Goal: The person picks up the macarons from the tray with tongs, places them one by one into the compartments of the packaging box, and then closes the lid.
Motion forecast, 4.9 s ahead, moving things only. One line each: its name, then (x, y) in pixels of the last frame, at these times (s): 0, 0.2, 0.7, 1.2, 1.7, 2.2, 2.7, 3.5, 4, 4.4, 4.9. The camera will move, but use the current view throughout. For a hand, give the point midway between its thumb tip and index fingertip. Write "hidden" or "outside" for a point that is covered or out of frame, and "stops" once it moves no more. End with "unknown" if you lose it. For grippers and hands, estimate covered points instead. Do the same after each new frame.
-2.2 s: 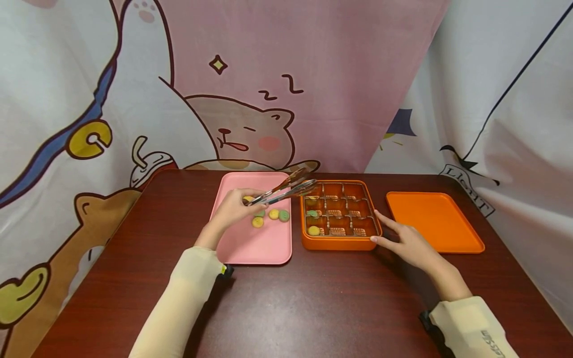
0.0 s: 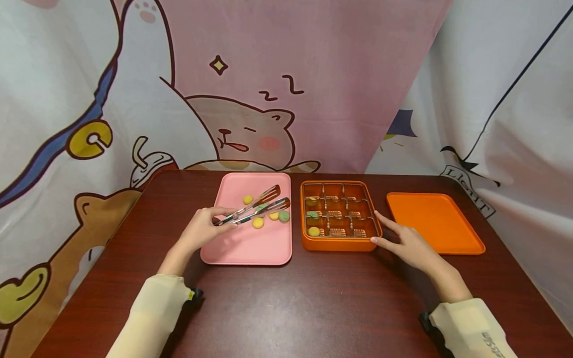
metal tongs: (254, 208) (251, 211) (245, 218) (240, 222) (236, 226) (234, 229) (233, 233) (234, 232) (236, 229) (239, 225) (245, 222)
yellow macaron: (258, 223) (258, 223) (258, 223) (258, 223) (258, 223) (258, 223) (260, 225) (260, 224) (261, 220) (264, 216) (271, 212)
left hand: (243, 220) (239, 223) (232, 230) (226, 235) (222, 237) (220, 240) (218, 242) (220, 242) (222, 239) (224, 236) (230, 233)

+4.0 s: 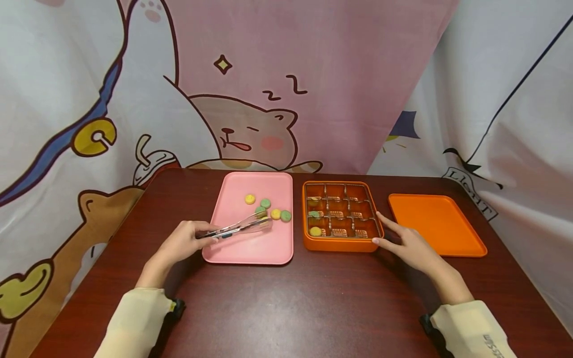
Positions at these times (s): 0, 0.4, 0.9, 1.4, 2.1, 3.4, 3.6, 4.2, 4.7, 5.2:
metal tongs: (238, 228) (241, 224) (247, 221) (255, 220) (264, 218) (302, 218) (307, 220) (314, 224) (314, 219) (304, 215)
yellow macaron: (263, 220) (266, 215) (273, 212) (281, 211) (292, 210) (332, 213) (337, 215) (342, 220) (338, 233) (338, 233)
left hand: (224, 237) (226, 235) (232, 232) (240, 230) (251, 227) (288, 226) (293, 226) (299, 229) (298, 226) (292, 222)

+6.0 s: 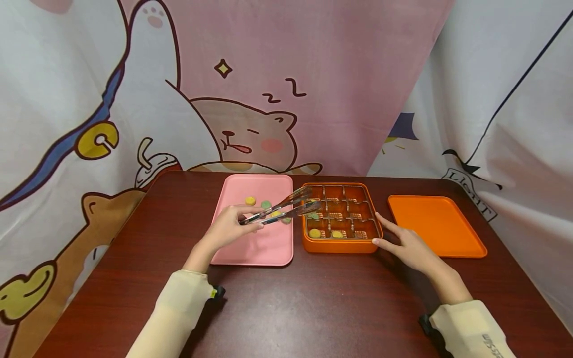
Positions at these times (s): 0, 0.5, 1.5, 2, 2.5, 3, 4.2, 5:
metal tongs: (283, 209) (265, 210) (248, 215) (244, 217) (241, 220) (240, 223) (247, 213) (261, 206)
green macaron: (260, 212) (260, 212) (260, 212) (260, 212) (260, 212) (261, 211) (268, 201) (286, 195)
left hand: (270, 219) (256, 221) (236, 226) (231, 229) (228, 231) (229, 234) (234, 224) (251, 215)

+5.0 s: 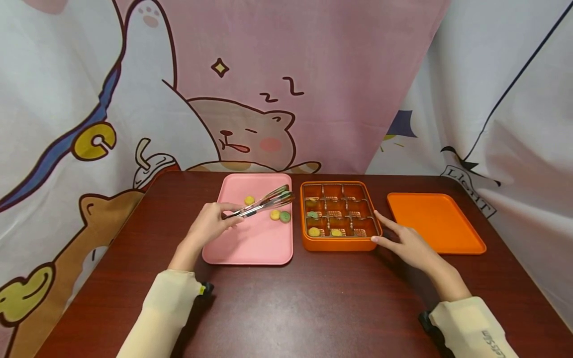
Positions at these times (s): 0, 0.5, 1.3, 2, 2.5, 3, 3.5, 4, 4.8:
metal tongs: (260, 206) (272, 203) (298, 205) (305, 208) (307, 210) (308, 210) (304, 208) (299, 205) (283, 201)
green macaron: (285, 194) (298, 193) (324, 197) (331, 201) (333, 204) (336, 215) stops
left hand: (250, 214) (263, 211) (289, 214) (296, 216) (297, 217) (296, 218) (294, 216) (289, 215) (274, 210)

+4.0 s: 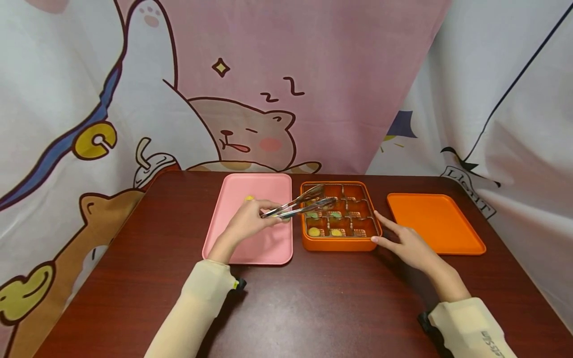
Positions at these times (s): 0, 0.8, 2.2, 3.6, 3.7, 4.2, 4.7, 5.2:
metal tongs: (299, 205) (283, 201) (256, 204) (250, 210) (250, 210) (248, 209) (247, 206) (254, 198)
green macaron: (266, 204) (266, 204) (266, 204) (266, 204) (266, 204) (266, 202) (264, 198) (271, 188)
left hand: (289, 214) (274, 210) (248, 214) (242, 221) (242, 221) (239, 221) (237, 218) (244, 209)

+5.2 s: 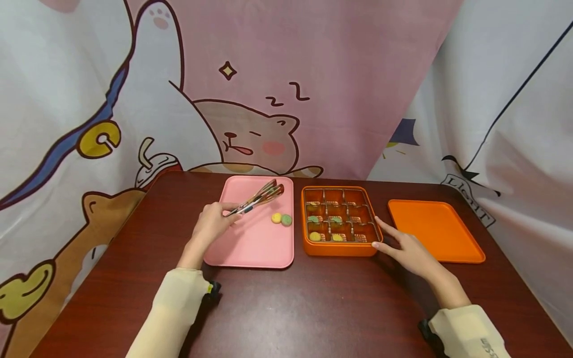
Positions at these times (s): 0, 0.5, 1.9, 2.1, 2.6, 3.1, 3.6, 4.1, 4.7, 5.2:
metal tongs: (256, 201) (270, 196) (311, 199) (312, 200) (310, 197) (289, 198) (253, 202) (236, 208) (232, 212) (230, 214)
green macaron: (274, 191) (290, 186) (330, 191) (331, 193) (332, 204) stops
left hand: (247, 212) (264, 205) (304, 207) (305, 208) (302, 207) (281, 210) (244, 214) (225, 220) (222, 224) (221, 224)

